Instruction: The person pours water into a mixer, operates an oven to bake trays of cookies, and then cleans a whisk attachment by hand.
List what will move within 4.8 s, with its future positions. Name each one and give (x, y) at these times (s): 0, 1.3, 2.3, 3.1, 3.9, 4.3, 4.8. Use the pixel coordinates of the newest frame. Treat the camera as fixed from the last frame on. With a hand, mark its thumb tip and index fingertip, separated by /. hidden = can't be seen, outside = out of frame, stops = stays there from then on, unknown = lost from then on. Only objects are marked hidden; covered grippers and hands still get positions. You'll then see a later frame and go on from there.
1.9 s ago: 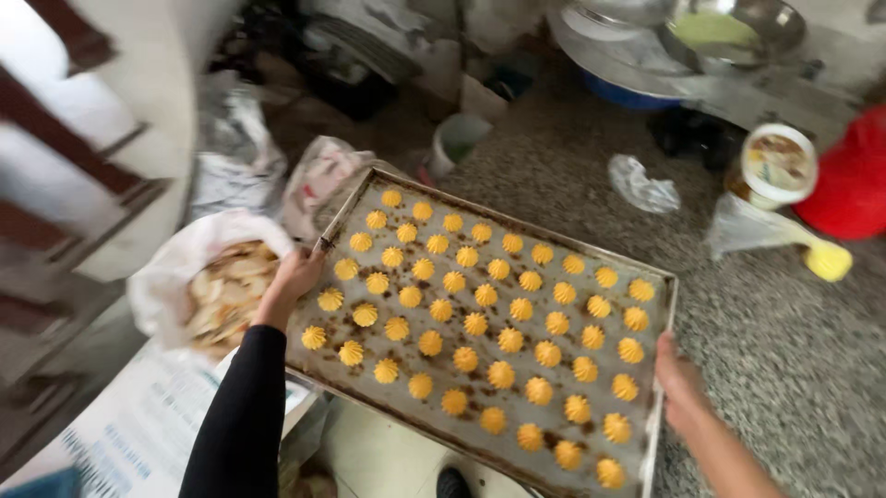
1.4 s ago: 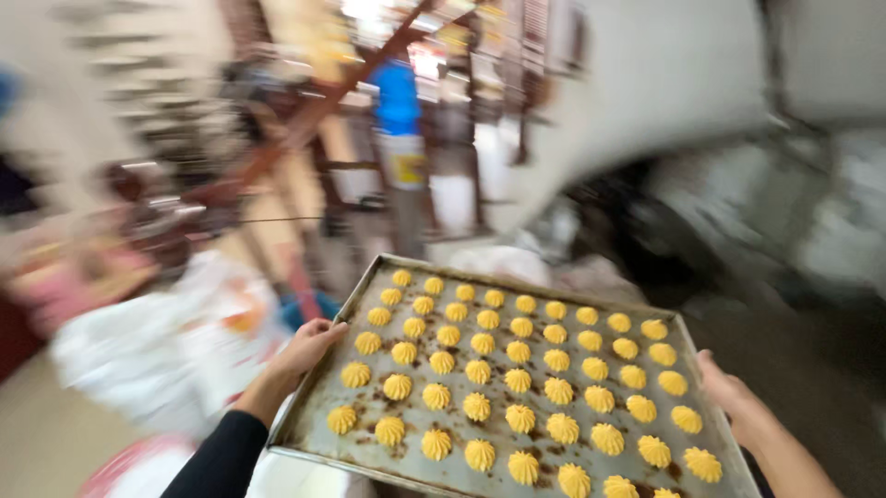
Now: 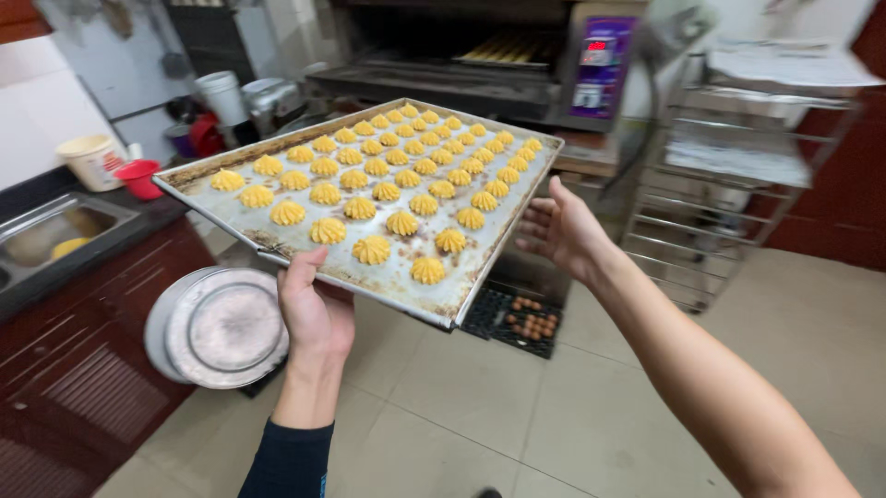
metal baking tray of piped cookies: (381, 187) (368, 85) (402, 58) (433, 62) (416, 28) (416, 28) hidden
steel oven door with window and bar handle: (436, 83) (436, 83) (436, 83) (436, 83) (436, 83) (429, 74) (420, 39)
left hand: (321, 249)/(316, 211) (358, 129)/(354, 122) (363, 105)/(360, 108) (412, 89)/(412, 92) (421, 164)/(428, 161) (422, 134)/(425, 131) (429, 52)/(428, 54)
right hand: (559, 179)/(526, 203) (429, 105)/(434, 113) (442, 112)/(444, 113) (481, 93)/(484, 98) (428, 90)/(430, 89) (431, 126)/(436, 122) (478, 63)/(487, 44)

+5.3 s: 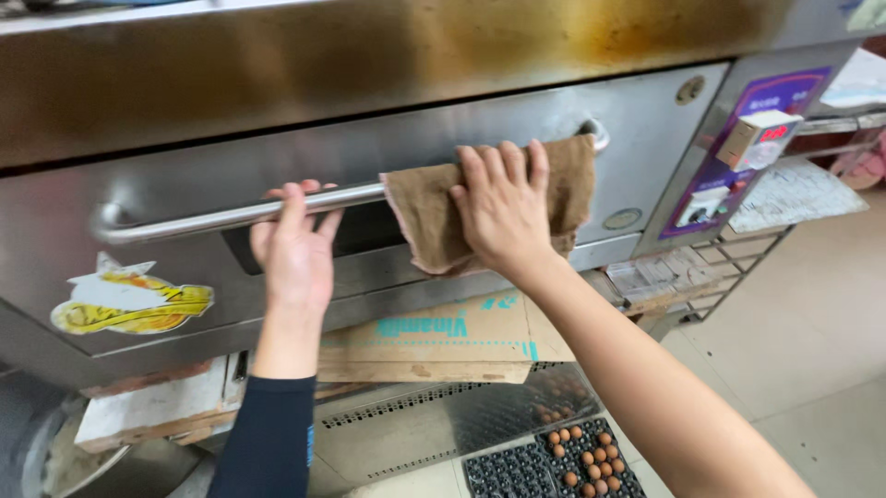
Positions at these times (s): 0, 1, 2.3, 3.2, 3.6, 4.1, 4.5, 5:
steel oven door with window and bar handle: (388, 221) (562, 240) stops
black oven temperature knob: (699, 213) (661, 219) (660, 221) stops
left hand: (291, 192)/(291, 195) (636, 259)/(635, 262) (633, 265)/(631, 268) (637, 266)/(634, 268) (634, 267)/(630, 270) (628, 273)/(626, 274) (622, 281)/(621, 284) outside
right hand: (456, 189)/(464, 146) (661, 223)/(665, 228) (658, 222)/(665, 232) (657, 222)/(664, 233) (682, 219)/(682, 242) (678, 218)/(685, 240) (680, 215)/(687, 237) (867, 330)/(790, 333)

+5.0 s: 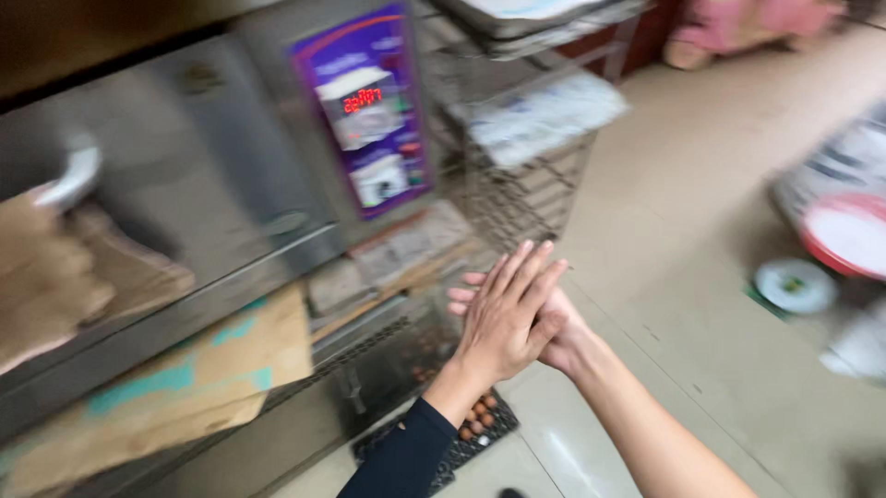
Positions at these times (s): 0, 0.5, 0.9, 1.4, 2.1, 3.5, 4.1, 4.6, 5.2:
left hand: (560, 311)/(557, 258) (844, 449)/(862, 417) outside outside/(881, 431) (884, 447)/(859, 436) unknown
right hand: (530, 258)/(475, 276) outside outside outside outside outside outside outside outside

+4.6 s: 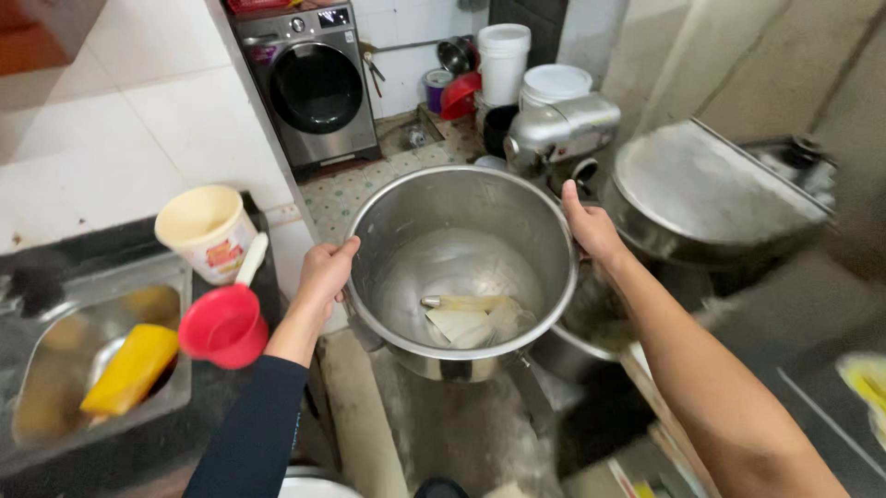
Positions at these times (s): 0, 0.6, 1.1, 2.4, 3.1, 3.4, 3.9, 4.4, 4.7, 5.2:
steel mixing bowl: (461, 270) (457, 127) (426, 131) (389, 215) (365, 244) stops
left hand: (354, 237)/(351, 260) (385, 107)/(382, 126) (365, 125)/(366, 135) (348, 194)/(347, 203) (392, 73)/(383, 60) (334, 33)/(335, 28) (154, 8)/outside (162, 1)/outside outside outside
right hand: (568, 185)/(558, 228) (528, 60)/(528, 102) (477, 61)/(478, 98) (426, 154)/(431, 174) (392, 74)/(379, 90) outside/(346, 5) outside outside outside outside

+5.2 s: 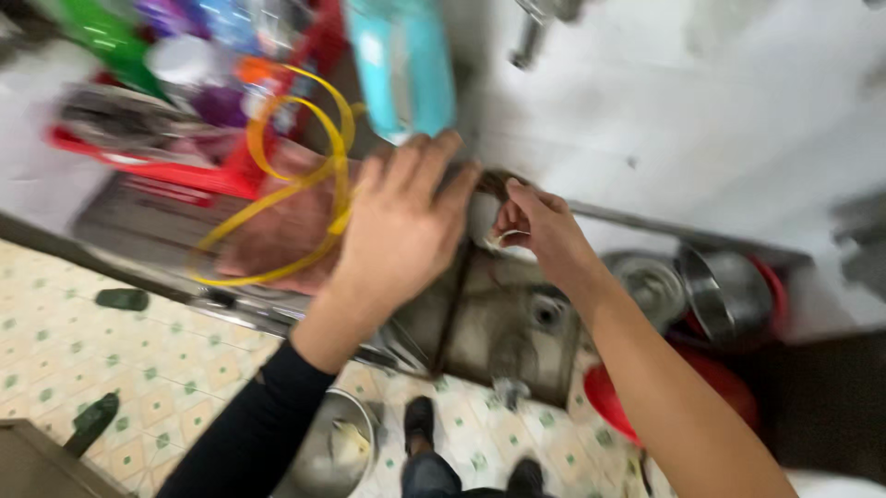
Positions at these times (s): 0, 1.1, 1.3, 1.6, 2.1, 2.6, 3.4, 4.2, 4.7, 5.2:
steel mixing bowl: (332, 443) (332, 443) (332, 443) (375, 309) (392, 320) (391, 286) (157, 366) hidden hidden hidden
white plastic dough scraper: (346, 445) (346, 445) (346, 445) (346, 445) (427, 350) (419, 263) (505, 241) (500, 245) (538, 189) (526, 206)
clear piping bag with metal nozzle: (424, 393) (424, 393) (424, 393) (424, 393) (438, 354) (390, 267) (401, 317) (385, 390) hidden hidden
brown mesh scrubber: (496, 183) (496, 183) (496, 183) (496, 183) (496, 183) (496, 183) (496, 183) (496, 183) (464, 112) (466, 113)
left hand: (456, 208)/(467, 164) (493, 302)/(501, 292) (468, 301)/(481, 289) (403, 259)/(405, 257) (448, 344)/(426, 326) (403, 274)/(404, 270) (430, 320)/(416, 318) (455, 239)/(454, 224) (472, 119)/(455, 99) (452, 94)/(415, 69)
right hand: (512, 184)/(512, 216) (511, 289)/(510, 291) (493, 310)/(484, 311) (463, 270)/(463, 245) (485, 261)/(499, 266) (479, 251)/(494, 254) (531, 231)/(526, 218) (487, 257)/(488, 239) (507, 187)/(509, 176) (485, 207)/(490, 201)

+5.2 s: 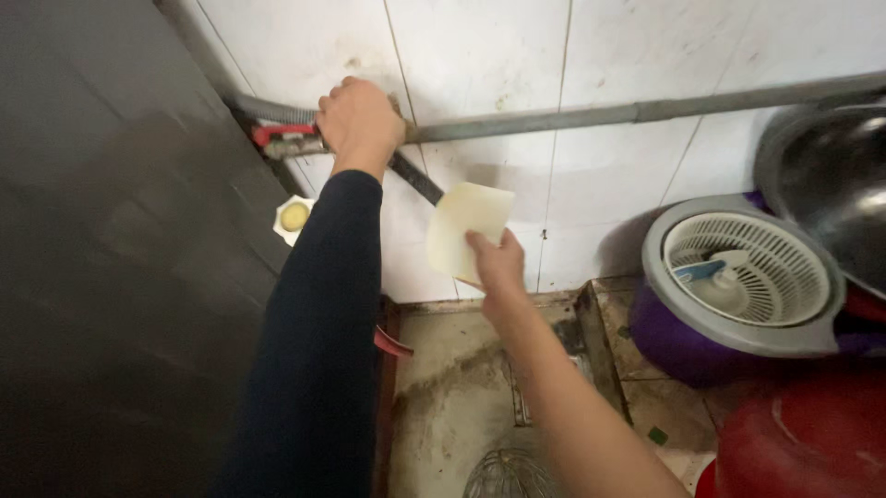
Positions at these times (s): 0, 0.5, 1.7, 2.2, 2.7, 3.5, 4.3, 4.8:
white plastic dough scraper: (468, 231) (439, 264) (415, 318) (386, 275) (397, 300) (401, 294) (386, 288) (382, 286)
brown mesh scrubber: (385, 119) (242, 163) (364, 309) (381, 296) (370, 284) (387, 309) (370, 296) (405, 312)
left hand: (401, 111)/(353, 93) (295, 92)/(289, 91) (315, 270)/(341, 269) (405, 278)/(390, 275) (399, 282)/(383, 264) (408, 297)/(406, 293) (397, 286)/(388, 276) (419, 293)/(416, 271)
right hand: (468, 234)/(476, 226) (445, 268)/(449, 255) (421, 296)/(401, 302) (402, 263)/(364, 276) (404, 272)/(374, 279) (410, 272)/(378, 274) (398, 263)/(364, 261) (412, 266)/(374, 271)

